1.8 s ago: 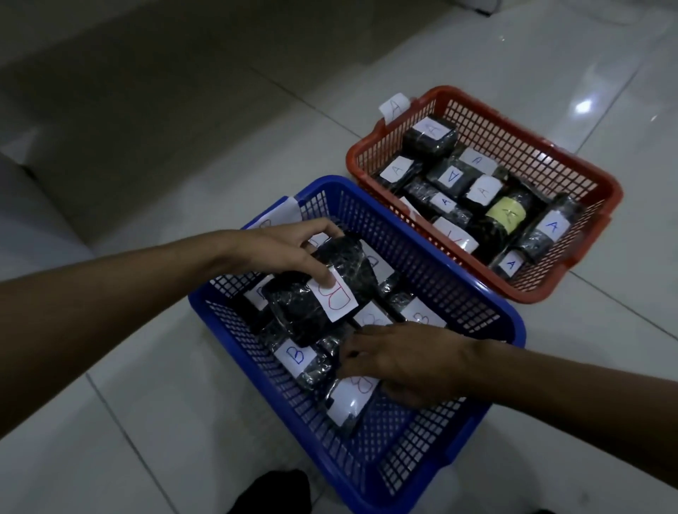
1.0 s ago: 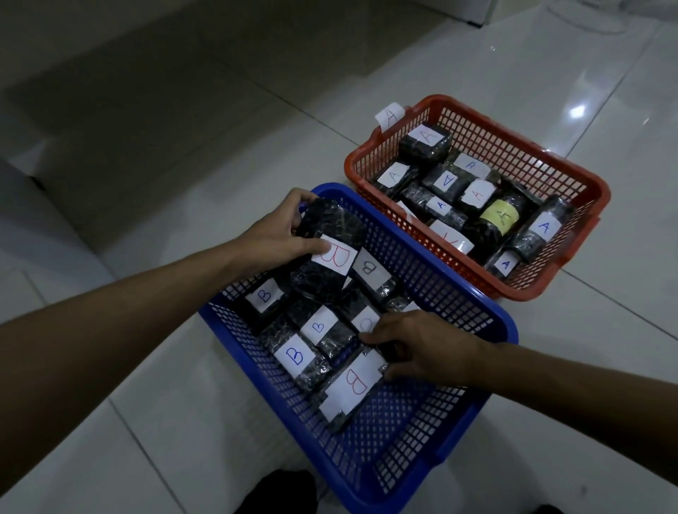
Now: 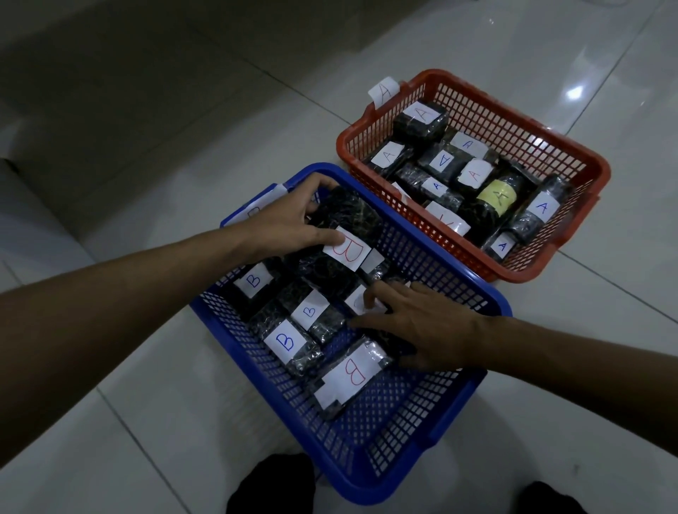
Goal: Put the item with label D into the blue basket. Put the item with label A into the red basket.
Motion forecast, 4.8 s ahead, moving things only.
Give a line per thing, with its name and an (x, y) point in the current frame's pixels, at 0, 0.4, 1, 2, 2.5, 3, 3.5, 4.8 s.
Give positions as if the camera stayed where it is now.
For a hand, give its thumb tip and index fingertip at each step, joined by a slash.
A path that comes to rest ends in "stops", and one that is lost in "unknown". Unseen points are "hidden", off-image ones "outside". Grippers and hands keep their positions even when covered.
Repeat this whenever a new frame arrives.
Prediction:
large black package with red B label: (339, 242) (342, 244) (381, 333) (397, 375) stops
left hand: (344, 233)/(341, 192) (347, 235)/(343, 195) (382, 307)/(380, 277) (405, 213)/(400, 209) outside outside outside outside
right hand: (389, 362)/(349, 314) (368, 363)/(348, 327) (411, 311)/(387, 269) (442, 284)/(441, 275) outside outside outside outside

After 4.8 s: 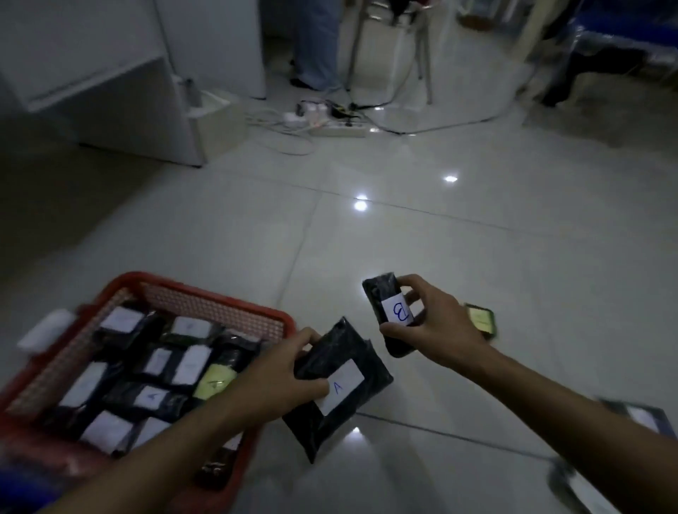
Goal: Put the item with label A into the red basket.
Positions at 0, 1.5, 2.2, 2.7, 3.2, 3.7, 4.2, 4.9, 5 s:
flat black pouch labeled A: (337, 388) outside outside outside outside outside (62, 406) (165, 373) (165, 387)
slim black package with blue B label: (391, 313) outside outside outside outside hidden hidden outside outside
left hand: (328, 386)/(329, 358) outside outside outside outside outside outside (113, 443)/(83, 423) (123, 434)/(95, 417)
right hand: (380, 327)/(389, 282) outside outside outside outside outside (77, 373)/(75, 364) (177, 355)/(161, 318) (179, 366)/(167, 338)

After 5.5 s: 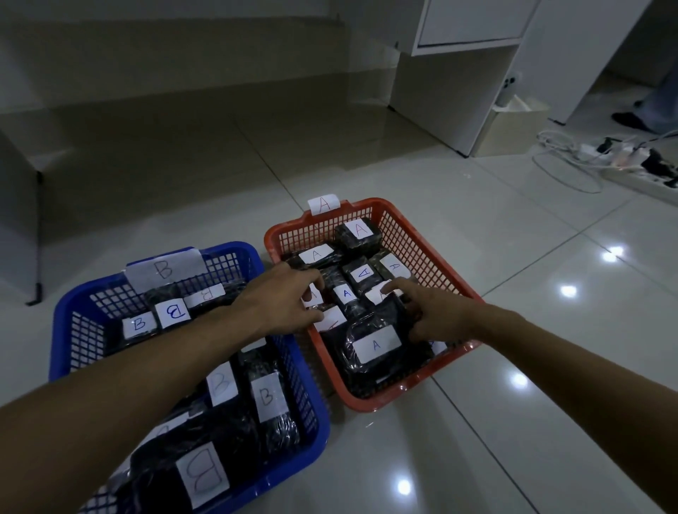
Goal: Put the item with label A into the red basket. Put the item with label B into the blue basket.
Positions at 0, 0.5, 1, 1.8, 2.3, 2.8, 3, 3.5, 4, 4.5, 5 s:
black box with yellow B label: hidden hidden outside outside outside outside outside (294, 134) (52, 327) (83, 344) (78, 313)
olive package with white B label: hidden hidden hidden outside outside outside outside (397, 197) (225, 236) (238, 323) (237, 318)
left hand: (327, 312)/(326, 284) (349, 308)/(349, 282) (566, 380)/(558, 350) outside outside outside (615, 414)/outside (306, 194)/(317, 143) (112, 355)/(144, 316) (148, 352)/(142, 323) (142, 323)/(132, 305)
right hand: (409, 338)/(382, 296) (414, 324)/(390, 281) (640, 374)/(631, 361) outside outside outside outside (394, 226)/(392, 182) (228, 233)/(238, 208) (228, 298)/(223, 289) (161, 359)/(136, 290)

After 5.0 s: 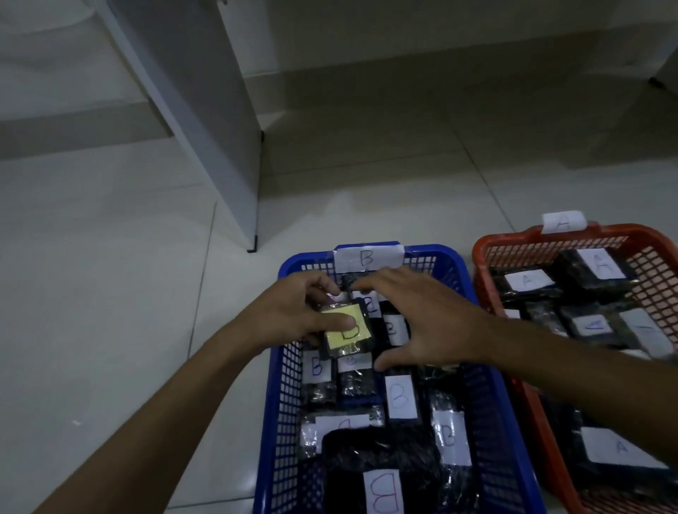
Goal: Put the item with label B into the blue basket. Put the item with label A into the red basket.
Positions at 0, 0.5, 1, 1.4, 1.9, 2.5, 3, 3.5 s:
black box with yellow B label: (346, 329) (295, 279) (295, 279) hidden hidden hidden hidden hidden
left hand: (355, 321)/(343, 296) (287, 260)/(288, 241) (368, 221)/(383, 216) outside unknown
right hand: (368, 368)/(350, 282) (322, 316)/(323, 259) (416, 275)/(427, 253) outside unknown

